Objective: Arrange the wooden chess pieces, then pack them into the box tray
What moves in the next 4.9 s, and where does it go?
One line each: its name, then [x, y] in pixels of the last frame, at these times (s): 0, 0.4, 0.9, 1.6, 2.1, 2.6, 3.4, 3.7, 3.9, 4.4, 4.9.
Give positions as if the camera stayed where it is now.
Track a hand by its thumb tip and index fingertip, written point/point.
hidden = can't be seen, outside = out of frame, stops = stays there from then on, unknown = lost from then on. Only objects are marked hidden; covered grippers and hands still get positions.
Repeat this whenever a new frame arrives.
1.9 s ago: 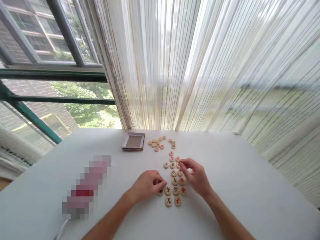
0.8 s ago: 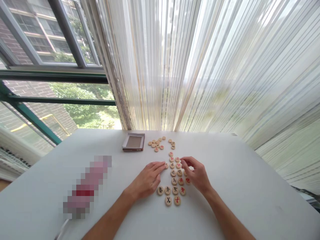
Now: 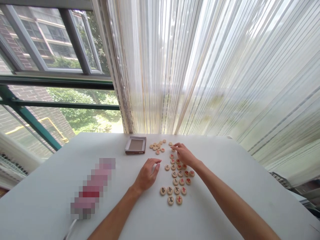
round wooden chess piece with black character: [173, 150] [180, 151] [181, 151] [168, 168] [169, 170] [169, 171] [170, 171] [170, 172] [171, 172] [172, 175] [170, 171]
left hand: [159, 165]/[162, 162] [159, 164]/[162, 161] [159, 164]/[162, 162] [166, 169]/[166, 166] [166, 169]/[168, 169] [169, 176]/[171, 167] [170, 176]/[170, 169] [170, 177]/[171, 170] [170, 177]/[172, 171] [171, 181]/[174, 174] [169, 176]/[170, 169]
right hand: [177, 152]/[170, 149] [181, 152]/[177, 151] [180, 152]/[178, 151] [169, 171]/[167, 167] [172, 175]/[169, 170] [172, 176]/[171, 170] [173, 175]/[170, 170] [173, 174]/[171, 171] [172, 175]/[172, 173] [173, 174]/[172, 176] [175, 172]/[171, 170]

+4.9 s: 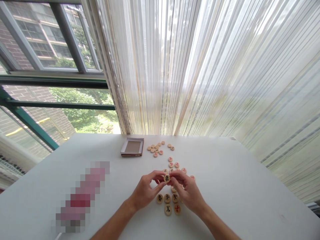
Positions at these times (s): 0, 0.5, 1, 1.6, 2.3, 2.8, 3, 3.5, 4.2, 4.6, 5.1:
left hand: [166, 183]/[167, 175] [167, 182]/[168, 176] [168, 186]/[164, 181] [166, 180]/[165, 181] [166, 181]/[167, 175] [168, 186]/[170, 178] [169, 188]/[171, 181] [169, 189]/[171, 181] [166, 182]/[169, 173] [167, 183]/[166, 177] [168, 185]/[164, 183]
right hand: [172, 179]/[169, 177] [170, 181]/[167, 177] [167, 189]/[165, 183] [168, 188]/[166, 182] [170, 183]/[167, 176] [169, 182]/[169, 180] [168, 184]/[170, 184] [170, 180]/[169, 183] [171, 181]/[168, 177] [169, 183]/[167, 179] [168, 191]/[166, 184]

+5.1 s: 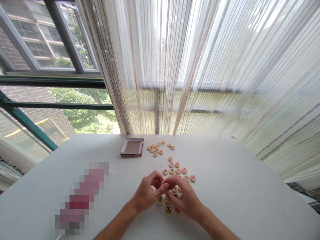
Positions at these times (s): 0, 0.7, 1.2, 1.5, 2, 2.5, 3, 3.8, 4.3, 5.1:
round wooden chess piece with black character: [163, 183] [166, 180] [167, 179] [167, 179] [168, 180] [169, 181] [169, 182] [167, 178] [166, 177] [170, 158]
left hand: [168, 186]/[164, 183] [165, 182]/[166, 178] [166, 184]/[166, 175] [167, 183]/[167, 175] [167, 185]/[168, 176] [169, 187]/[169, 179] [168, 188]/[170, 179] [167, 184]/[168, 173] [168, 182]/[168, 174] [174, 157]/[172, 156]
right hand: [167, 191]/[165, 184] [168, 186]/[167, 180] [169, 185]/[167, 177] [169, 184]/[166, 176] [171, 180]/[169, 179] [169, 182]/[171, 182] [171, 180]/[172, 183] [169, 182]/[168, 177] [171, 180]/[168, 176] [189, 161]/[187, 160]

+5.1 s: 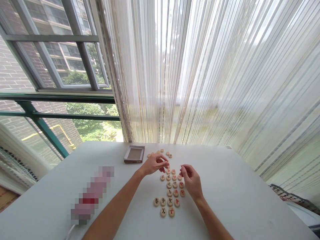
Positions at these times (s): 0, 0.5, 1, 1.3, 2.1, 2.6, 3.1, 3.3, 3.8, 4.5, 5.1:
round wooden chess piece with black character: [166, 165] [155, 179] [154, 187] [154, 187] [156, 189] [157, 190] [157, 191] stops
left hand: [169, 164]/[169, 163] [155, 179]/[155, 178] [154, 188]/[155, 187] [154, 187]/[154, 186] [156, 192]/[157, 188] [156, 189]/[159, 187] [157, 191]/[159, 189] [157, 191]/[159, 189] [158, 189]/[160, 189] stops
right hand: [182, 167]/[181, 167] [188, 164]/[187, 165] [186, 165]/[185, 166] stops

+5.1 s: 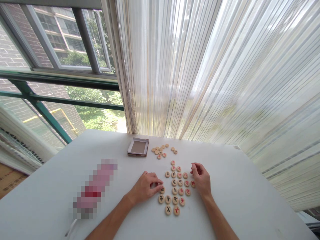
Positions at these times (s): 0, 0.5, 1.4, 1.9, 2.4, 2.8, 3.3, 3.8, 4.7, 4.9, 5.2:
round wooden chess piece with red character: [164, 155] [164, 155] [166, 155] [167, 155] [169, 177] [170, 182] [169, 182] [170, 181] [170, 188] [171, 188] [170, 183]
left hand: [163, 187]/[164, 185] [163, 186]/[164, 185] [167, 156]/[168, 151] [169, 159]/[171, 156] [171, 182]/[171, 175] [172, 187]/[173, 179] [170, 187]/[171, 179] [169, 186]/[171, 177] [170, 192]/[175, 185] [170, 191]/[175, 184] [168, 187]/[173, 180]
right hand: [193, 165]/[192, 165] [193, 165]/[192, 165] [193, 166]/[190, 167] [193, 166]/[190, 166] [177, 181]/[174, 178] [173, 182]/[172, 181] [172, 186]/[170, 181] [172, 186]/[170, 180] [171, 187]/[171, 188] [172, 185]/[171, 186] [173, 185]/[169, 179]

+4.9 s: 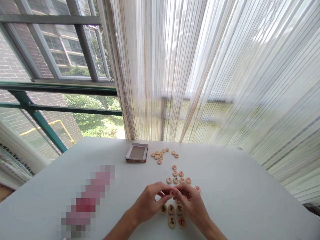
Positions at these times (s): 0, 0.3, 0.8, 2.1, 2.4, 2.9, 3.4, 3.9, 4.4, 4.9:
round wooden chess piece with red character: [173, 193] [171, 188] [170, 188] [171, 188] [171, 187] [172, 190] [172, 192] [170, 188] stops
left hand: [171, 197]/[176, 189] [170, 192]/[174, 184] [170, 193]/[172, 183] [171, 192]/[174, 185] [171, 191]/[172, 182] [171, 195]/[175, 185] [172, 197]/[175, 190] [170, 193]/[173, 182] stops
right hand: [174, 190]/[172, 192] [175, 189]/[171, 184] [174, 190]/[170, 185] [173, 193]/[172, 188] [174, 192]/[171, 186] [173, 192]/[172, 189] [174, 189]/[173, 192] [176, 189]/[174, 183] [175, 190]/[173, 187] [175, 190]/[172, 187]

